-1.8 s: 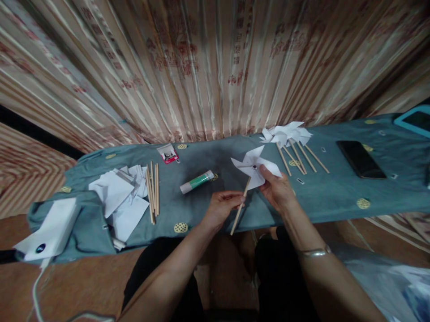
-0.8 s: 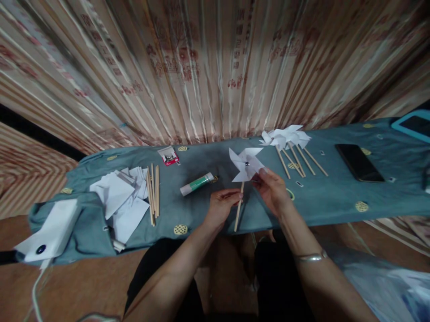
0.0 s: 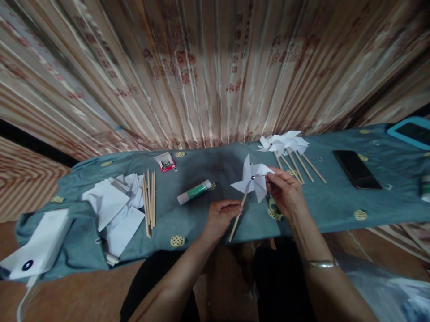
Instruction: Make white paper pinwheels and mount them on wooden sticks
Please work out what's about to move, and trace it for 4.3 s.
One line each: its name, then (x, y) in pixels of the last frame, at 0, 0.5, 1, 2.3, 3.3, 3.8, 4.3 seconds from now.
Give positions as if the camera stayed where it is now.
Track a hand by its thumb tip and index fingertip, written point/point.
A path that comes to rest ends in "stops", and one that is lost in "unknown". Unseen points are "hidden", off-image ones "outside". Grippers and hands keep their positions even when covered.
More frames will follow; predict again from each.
white paper pinwheel on a wooden stick: (249, 185) (243, 179) (240, 176) (240, 178) (250, 185) (248, 183) (223, 169)
left hand: (246, 207)/(242, 205) (241, 200)/(238, 197) (240, 197)/(237, 195) (241, 200)/(237, 196) (246, 208)/(243, 205) (246, 206)/(243, 203) (231, 190)/(227, 188)
right hand: (267, 174)/(270, 171) (260, 177)/(258, 179) (247, 183)/(247, 187) (246, 186)/(247, 188) (270, 177)/(267, 179) (267, 178)/(264, 182) (229, 210)/(228, 212)

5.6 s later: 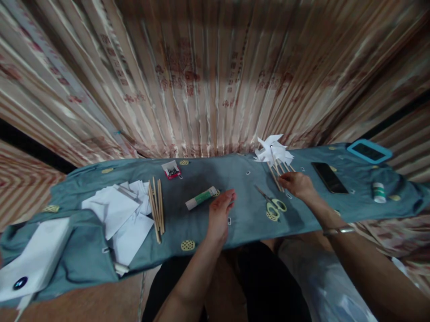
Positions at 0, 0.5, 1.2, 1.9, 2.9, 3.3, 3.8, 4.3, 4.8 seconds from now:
right hand: (278, 181)/(278, 183) (272, 179)/(273, 179) (276, 177)/(281, 180) (285, 171)/(288, 174) (279, 174)/(281, 179) (281, 174)/(284, 178) (276, 176)/(279, 179) (272, 176)/(277, 179) (272, 177)/(276, 181)

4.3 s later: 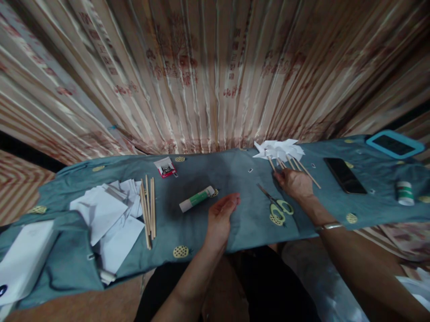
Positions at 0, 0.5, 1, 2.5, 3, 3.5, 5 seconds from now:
white paper square with a small printed corner: hidden hidden hidden (107, 207) (105, 206) (103, 212) (232, 226)
left hand: (239, 198)/(239, 196) (238, 199)/(239, 197) (231, 204)/(231, 201) (117, 216)/(122, 214) (122, 215)/(117, 207) (124, 210)/(130, 207) (231, 249)/(227, 221)
right hand: (277, 174)/(283, 177) (278, 175)/(282, 179) (272, 185)/(271, 184) (203, 235)/(204, 234) (209, 234)/(210, 234) (213, 234)/(213, 234) (248, 233)/(240, 232)

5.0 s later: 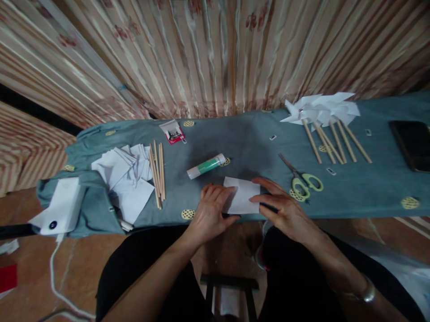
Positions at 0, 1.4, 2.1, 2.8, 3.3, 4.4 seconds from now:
white paper square with a small printed corner: (241, 196) (233, 189) (233, 188) (235, 188) (235, 190) (249, 183)
left hand: (238, 217)/(236, 191) (238, 219)/(242, 203) (240, 224)/(241, 202) (234, 221)/(240, 201) (218, 237)/(227, 217) (240, 209)/(253, 191)
right hand: (258, 205)/(249, 202) (240, 183)/(240, 185) (239, 183)/(240, 185) (242, 188)/(248, 169) (261, 180)/(258, 170) (260, 197)/(255, 198)

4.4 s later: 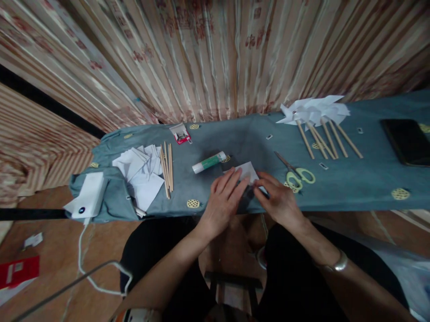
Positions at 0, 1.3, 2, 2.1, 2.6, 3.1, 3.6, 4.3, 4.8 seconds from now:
white paper square with a small printed corner: (245, 174) (247, 180) (237, 185) (237, 186) (239, 188) (240, 186) (239, 184) stops
left hand: (237, 196)/(247, 179) (229, 185)/(234, 183) (230, 183)/(224, 174) (233, 192)/(225, 175) (238, 208)/(239, 194) (233, 201)/(237, 196) (229, 187)/(232, 184) (233, 188)/(231, 174) (230, 189)/(230, 176)
right hand: (255, 187)/(252, 189) (258, 184)/(255, 183) (256, 196)/(242, 184) (256, 196)/(243, 187) (256, 200)/(244, 192) (256, 199)/(248, 195) (252, 187)/(252, 188) (251, 179)/(253, 184) (252, 180)/(252, 183)

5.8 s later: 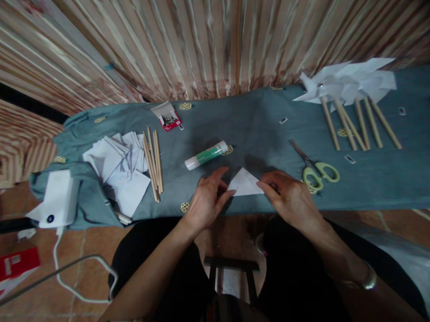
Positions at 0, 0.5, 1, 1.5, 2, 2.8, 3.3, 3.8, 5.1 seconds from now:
white paper square with a small printed corner: (245, 183) (244, 183) (244, 183) (246, 183) (244, 184) (247, 186) (250, 178) (258, 203) (223, 131)
green-handled scissors: (314, 166) (314, 166) (314, 166) (314, 166) (314, 166) (314, 166) (314, 166) (314, 166) (269, 195)
left hand: (232, 190)/(231, 171) (230, 190)/(232, 174) (231, 190)/(237, 183) (234, 190)/(237, 184) (222, 192)/(228, 185) (222, 208)/(227, 201) (220, 198)/(221, 181) (257, 212)/(250, 204) (214, 131)/(213, 136)
right hand: (260, 181)/(262, 189) (259, 181)/(262, 189) (257, 181)/(262, 189) (247, 189)/(256, 169) (274, 188)/(278, 169) (287, 189)/(274, 175) (272, 194)/(268, 193) (322, 191)/(315, 172) (281, 188)/(260, 185)

